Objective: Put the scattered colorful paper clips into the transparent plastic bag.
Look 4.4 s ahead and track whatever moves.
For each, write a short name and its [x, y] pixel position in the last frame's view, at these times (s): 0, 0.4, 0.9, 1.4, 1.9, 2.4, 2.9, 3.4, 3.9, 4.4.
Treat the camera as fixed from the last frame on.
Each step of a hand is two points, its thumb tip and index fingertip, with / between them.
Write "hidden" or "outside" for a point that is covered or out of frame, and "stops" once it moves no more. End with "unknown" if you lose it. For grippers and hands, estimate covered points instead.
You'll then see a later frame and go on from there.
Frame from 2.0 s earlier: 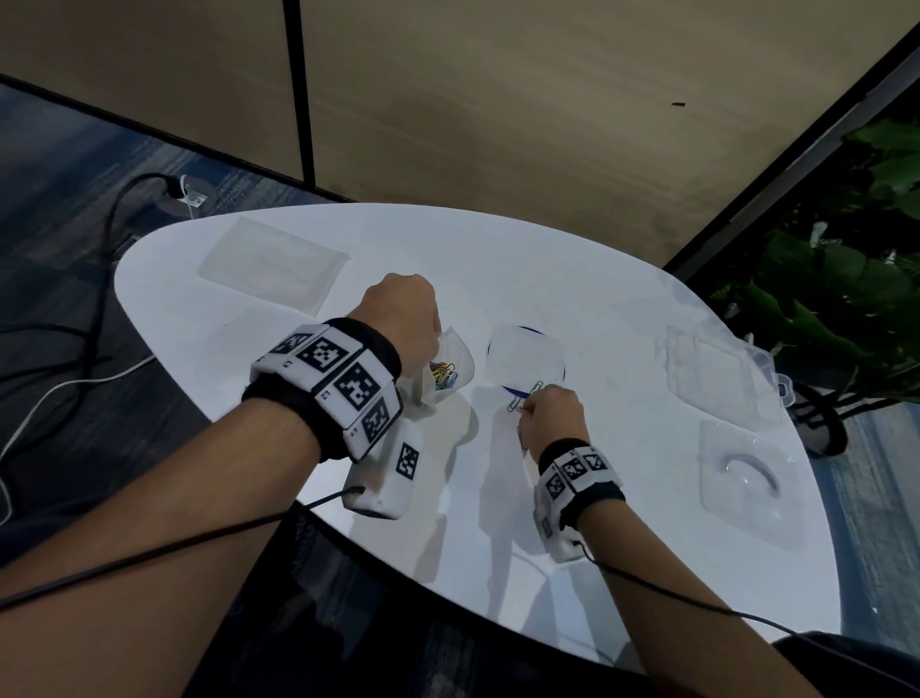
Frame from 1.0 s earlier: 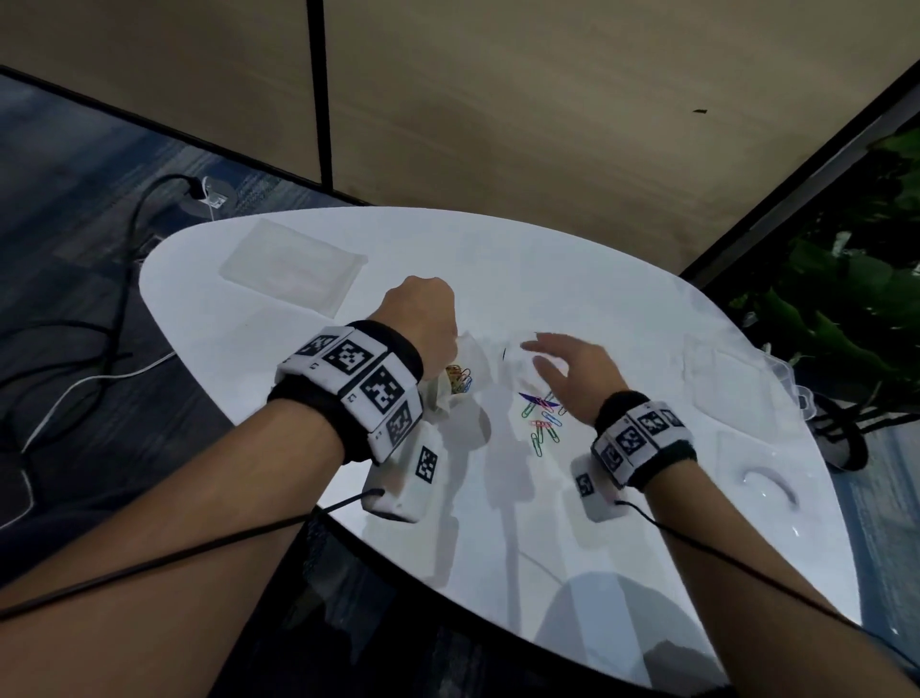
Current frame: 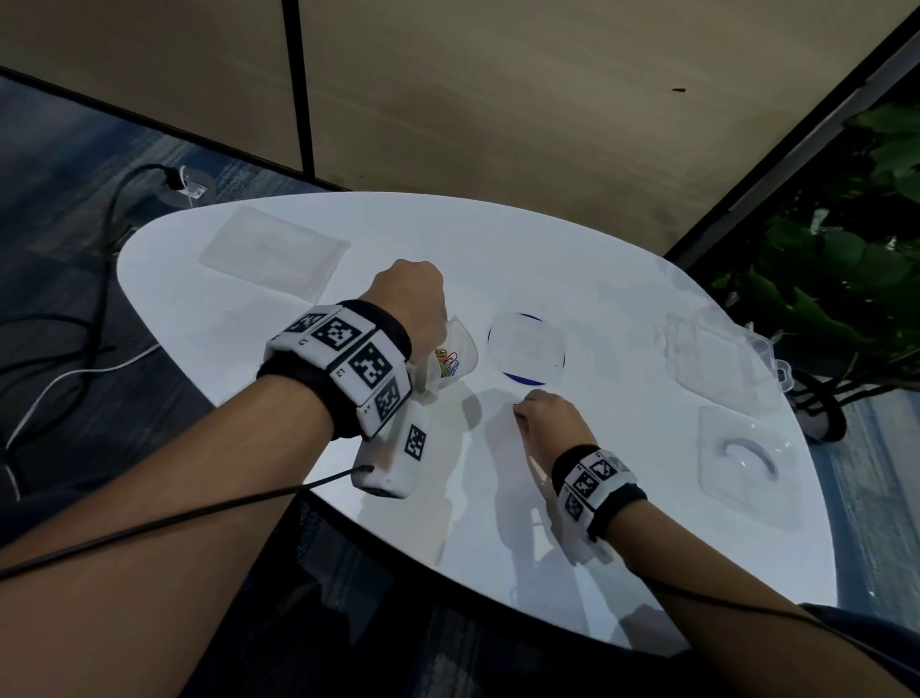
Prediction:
bunch of colorful paper clips: [521, 397] [530, 407] [474, 340] hidden hidden hidden hidden hidden hidden hidden
green paper clip: hidden hidden [543, 426] [543, 426] [543, 426] [519, 442] [515, 454] [550, 435] [525, 465] [523, 419]
blue paper clip: hidden hidden [525, 427] [525, 427] [525, 427] [525, 427] [525, 427] [525, 427] [531, 491] hidden
left hand: [431, 320]/[435, 320] [433, 320]/[439, 322] [435, 320]/[443, 324] [423, 320]/[429, 315] [424, 329]/[429, 316] [419, 334]/[424, 320] [425, 332]/[431, 323] stops
right hand: [539, 438]/[531, 440] [534, 420]/[531, 408] [475, 335]/[475, 322] [529, 404]/[519, 397] [561, 438]/[556, 440] [538, 448]/[533, 457] [522, 465]/[523, 456] [551, 437]/[546, 428] [530, 461]/[530, 464] [518, 418]/[520, 425]

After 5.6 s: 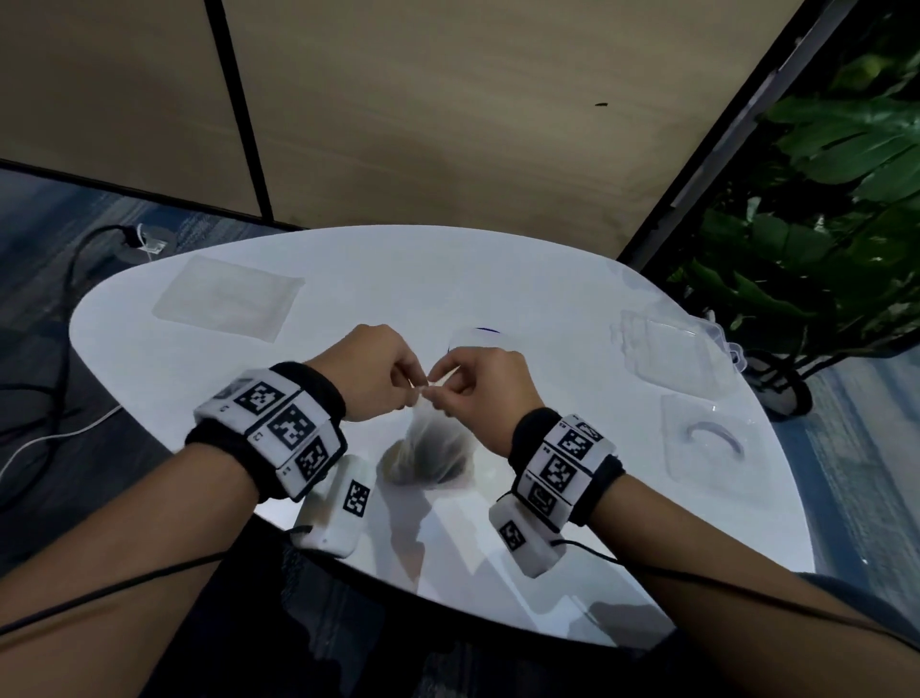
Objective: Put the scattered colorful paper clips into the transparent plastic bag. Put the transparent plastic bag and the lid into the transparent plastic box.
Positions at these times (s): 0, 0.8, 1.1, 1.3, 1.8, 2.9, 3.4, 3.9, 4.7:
clear zip bag of paper clips: [433, 440] [409, 427] [399, 399] stops
empty transparent plastic bag: [229, 298] [229, 298] [229, 298] [229, 298] [241, 305] [565, 411] [560, 414] hidden hidden
transparent plastic box: [677, 354] [677, 354] [677, 354] [677, 354] [636, 350] [563, 416] [558, 415] [533, 416] [555, 421]
transparent box lid with handle: [713, 445] [713, 445] [713, 445] hidden hidden [715, 452] [703, 354] [554, 404] [567, 412]
left hand: [421, 390]/[427, 386] [362, 371]/[356, 384] [330, 332]/[339, 324] [327, 331]/[331, 322] [284, 335]/[276, 302] [555, 390]/[573, 396] [527, 384]/[557, 364] [519, 387]/[495, 366] [515, 411]/[522, 397]
right hand: [422, 388]/[431, 386] [441, 373]/[442, 376] [507, 356]/[512, 336] [620, 369]/[627, 354] [618, 381]/[610, 377] [684, 465]/[753, 442] [747, 346]/[741, 337] [595, 404]/[594, 390] [609, 423]/[610, 424]

